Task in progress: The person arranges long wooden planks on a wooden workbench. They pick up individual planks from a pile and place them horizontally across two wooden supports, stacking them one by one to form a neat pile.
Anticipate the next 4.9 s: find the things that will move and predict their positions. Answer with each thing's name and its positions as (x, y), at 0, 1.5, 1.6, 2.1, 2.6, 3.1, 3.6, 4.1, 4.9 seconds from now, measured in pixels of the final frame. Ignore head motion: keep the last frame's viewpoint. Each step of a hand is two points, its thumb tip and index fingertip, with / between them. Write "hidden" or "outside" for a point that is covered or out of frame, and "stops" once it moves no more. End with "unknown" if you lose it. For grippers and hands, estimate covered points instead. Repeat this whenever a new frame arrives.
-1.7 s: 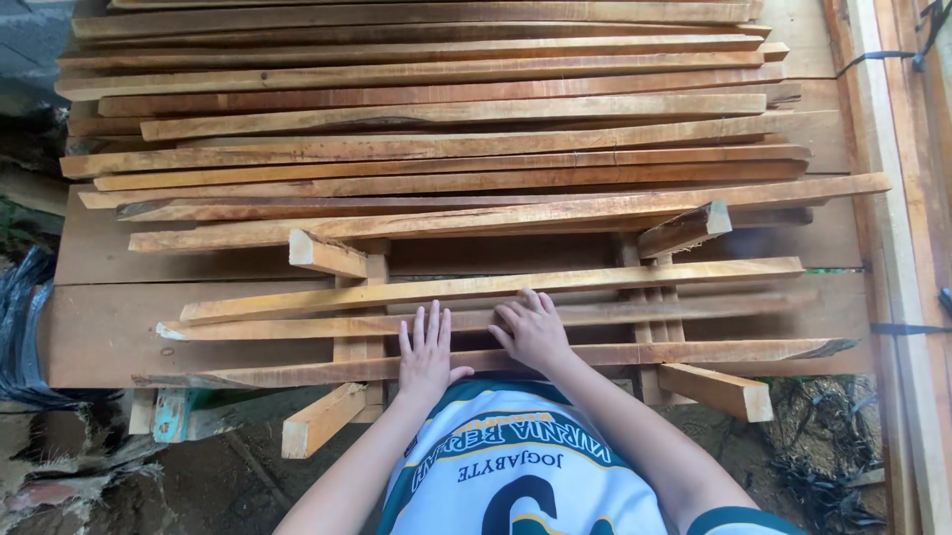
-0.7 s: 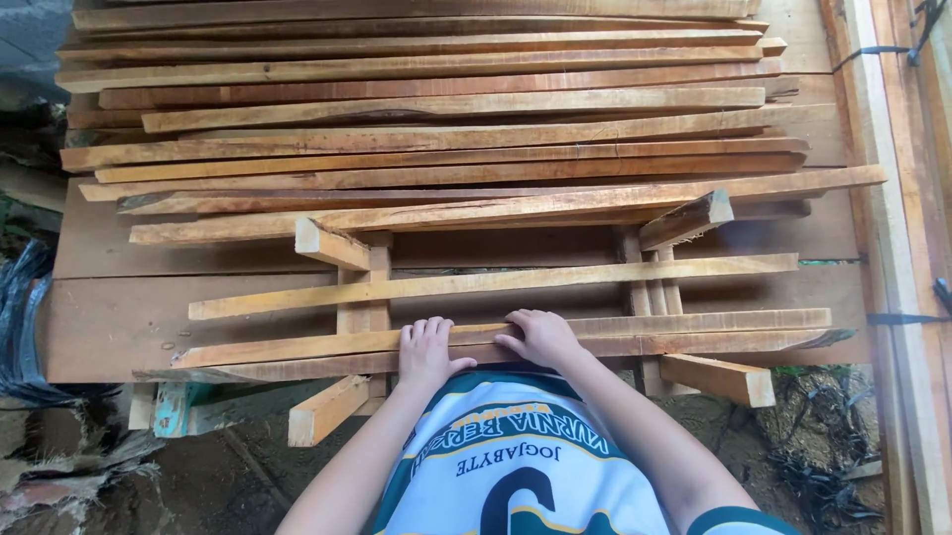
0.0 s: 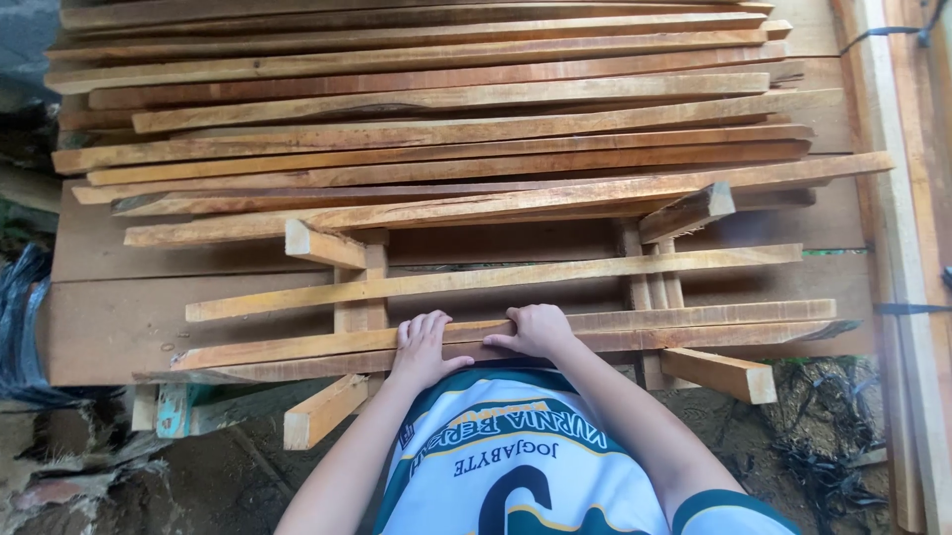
short yellowish wooden plank: (495, 276) (493, 298) (494, 307) (494, 308) (499, 306) (532, 302) stops
left hand: (472, 359)/(450, 320) (456, 361)/(436, 290) (455, 363)/(437, 295) (463, 365)/(437, 298) (466, 366)/(443, 302) (467, 365)/(451, 305) (462, 365)/(449, 302) (451, 364)/(446, 300) (465, 363)/(454, 295)
right hand: (486, 340)/(513, 326) (508, 304)/(512, 292) (507, 313)/(514, 301) (496, 319)/(517, 307) (509, 316)/(523, 301) (538, 308)/(552, 291) (528, 312)/(539, 296) (515, 314)/(534, 299) (504, 325)/(530, 299)

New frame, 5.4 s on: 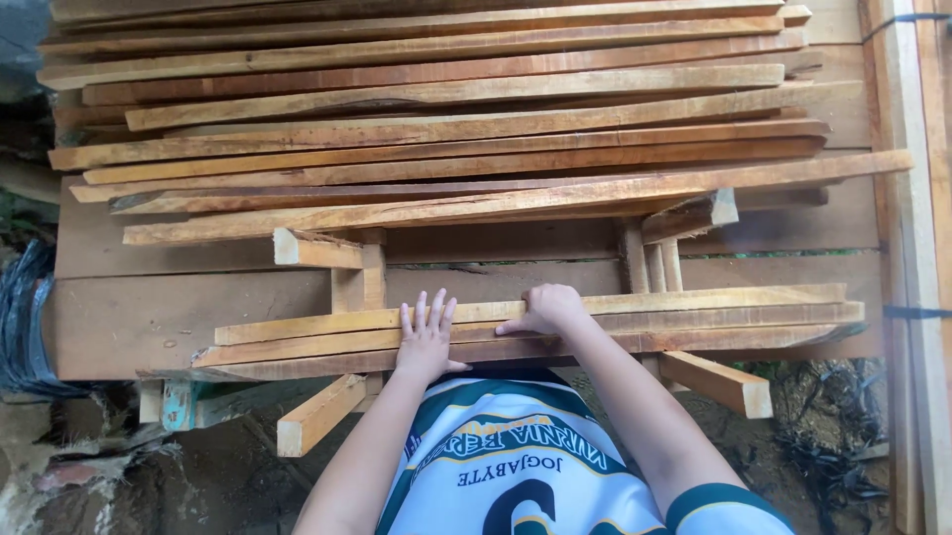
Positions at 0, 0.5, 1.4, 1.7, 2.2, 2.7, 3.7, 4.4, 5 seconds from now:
short yellowish wooden plank: (531, 309) (543, 309) (510, 307) stops
long orange cracked plank: (516, 201) (516, 201) (516, 201) (516, 201) (516, 201) (516, 201) (516, 201) (508, 202) (472, 176)
left hand: (459, 369)/(451, 301) (454, 368)/(450, 300) (422, 363)/(425, 298) (441, 365)/(436, 300) (446, 355)/(443, 293) (447, 361)/(430, 295) (485, 360)/(488, 294) (470, 263)/(448, 221) (412, 203)/(412, 170)
right hand: (495, 336)/(528, 313) (508, 321)/(540, 313) (512, 363)/(506, 296) (517, 368)/(533, 297) (514, 314)/(542, 289) (522, 329)/(550, 295) (517, 331)/(547, 310) (518, 244)/(528, 215) (540, 195)/(539, 160)

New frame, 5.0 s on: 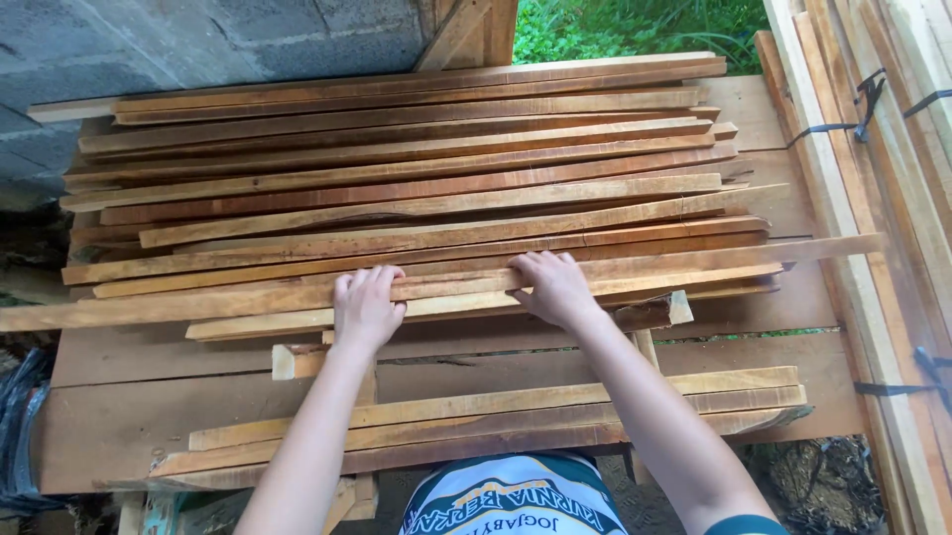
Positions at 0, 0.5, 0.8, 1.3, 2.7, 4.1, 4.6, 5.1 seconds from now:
long orange cracked plank: (454, 284) (484, 410) (486, 410) (494, 439) (504, 443) (487, 442) stops
left hand: (399, 308)/(399, 278) (436, 435)/(432, 407) (443, 436)/(438, 410) (440, 461)/(435, 437) (441, 467)/(443, 442) (448, 468)/(446, 443) (451, 461)/(447, 438) (460, 452)/(444, 439)
right hand: (517, 297)/(513, 267) (533, 428)/(533, 397) (526, 432)/(525, 403) (530, 453)/(531, 435) (538, 457)/(543, 432) (508, 461)/(509, 432) (498, 458)/(503, 433) (492, 404)/(504, 382)

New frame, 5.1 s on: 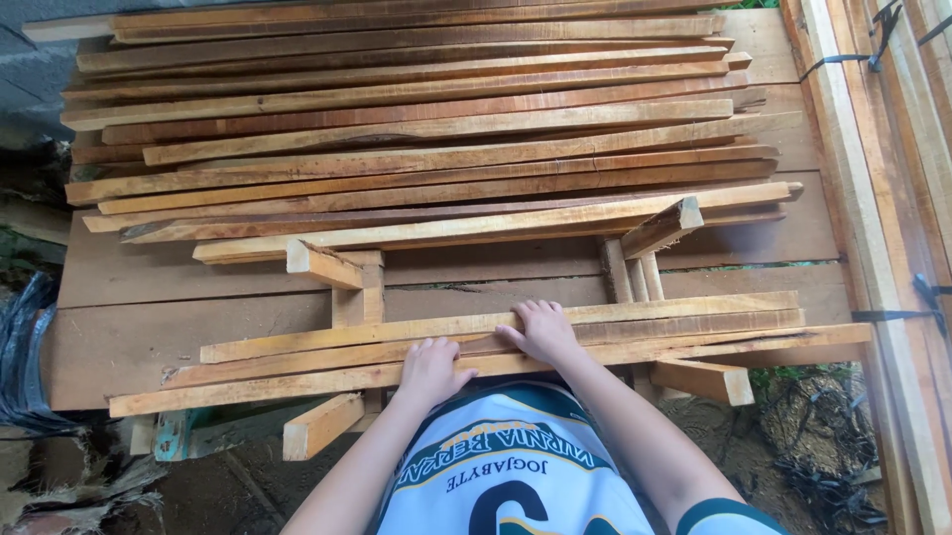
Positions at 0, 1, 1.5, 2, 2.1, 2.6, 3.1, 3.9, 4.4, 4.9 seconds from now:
long orange cracked plank: (491, 364) hidden hidden hidden hidden hidden hidden hidden (489, 340) (489, 340)
orange-brown wooden planks: (416, 13) (416, 13) (445, 6) (471, 32) (480, 53) (467, 85) stops
long pale cream plank: (402, 1) (402, 1) (402, 1) (402, 1) (402, 1) (428, 3) (442, 27) (470, 106) (474, 144) (469, 297)
left hand: (469, 374)/(454, 362) (425, 53)/(407, 31) (394, 18)/outside (394, 57)/(388, 43) (404, 78)/(396, 68) outside (364, 20)/(346, 6) (399, 122)/(400, 96) (431, 158)/(424, 134) (472, 312)/(466, 298)
right hand: (501, 328)/(513, 310) (502, 33)/outside (516, 19)/outside (553, 43)/(559, 23) (568, 60)/(574, 47) outside (523, 11)/(530, 2) (628, 86)/(614, 60) (524, 153)/(532, 125) (517, 309)/(523, 281)

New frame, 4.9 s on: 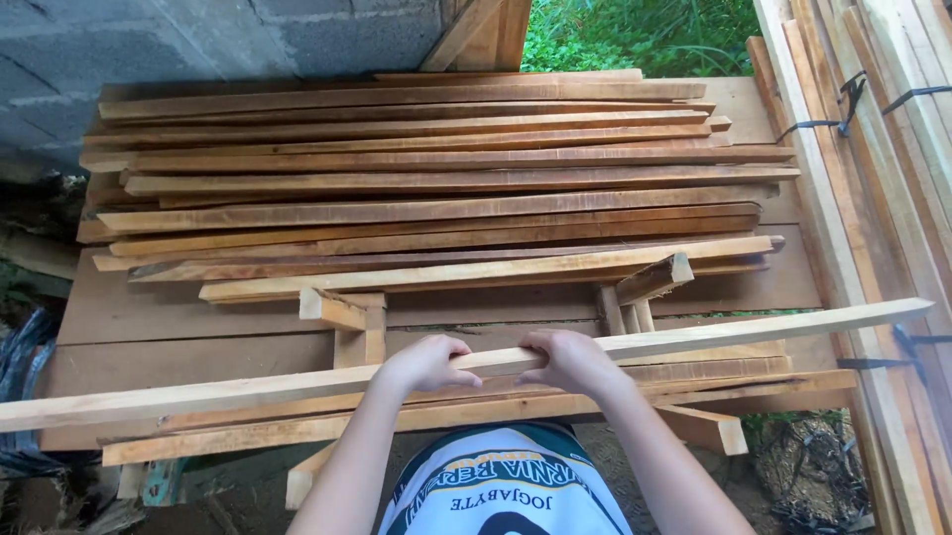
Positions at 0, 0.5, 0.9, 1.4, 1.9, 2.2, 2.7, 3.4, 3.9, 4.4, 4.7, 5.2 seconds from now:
long pale cream plank: (469, 366) (459, 380) (461, 394) (461, 390) (468, 389) (468, 393) (477, 388) (471, 385) (468, 388) (462, 388) (460, 387) (447, 388)
left hand: (473, 387)/(466, 369) (459, 395)/(456, 372) (465, 418)/(458, 381) (467, 411)/(457, 381) (466, 412)/(452, 382) (464, 409)/(451, 391) (466, 408)/(457, 377) (465, 410)/(455, 375) (457, 426)/(459, 356) (448, 415)/(465, 355) (442, 422)/(454, 358) (468, 421)/(453, 357)
right hand: (519, 383)/(524, 351) (505, 393)/(507, 369) (503, 396)/(505, 376) (500, 395)/(506, 375) (494, 400)/(507, 378) (492, 400)/(504, 384) (491, 396)/(494, 376) (485, 397)/(491, 377) (521, 421)/(511, 349) (532, 410)/(510, 352) (516, 415)/(500, 359) (494, 408)/(501, 371)

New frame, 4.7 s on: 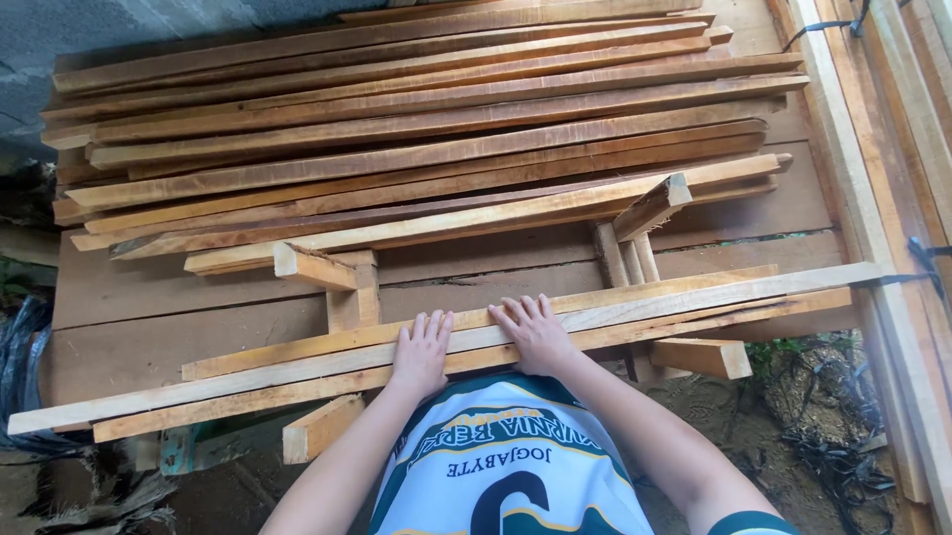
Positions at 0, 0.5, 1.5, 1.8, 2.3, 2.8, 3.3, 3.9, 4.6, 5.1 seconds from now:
left hand: (440, 379)/(447, 315) (465, 375)/(445, 313) (466, 365)/(445, 314) (461, 370)/(443, 319) (463, 369)/(451, 333) (464, 379)/(447, 334) (461, 375)/(453, 337) (462, 380)/(455, 338) (481, 355)/(467, 345) (394, 199)/(383, 159)
right hand: (512, 365)/(493, 311) (489, 360)/(494, 323) (490, 345)/(495, 329) (485, 351)/(493, 340) (487, 354)/(486, 334) (482, 348)/(479, 327) (481, 343)/(481, 328) (470, 325)/(487, 312) (470, 303)/(477, 294) (484, 178)/(485, 144)

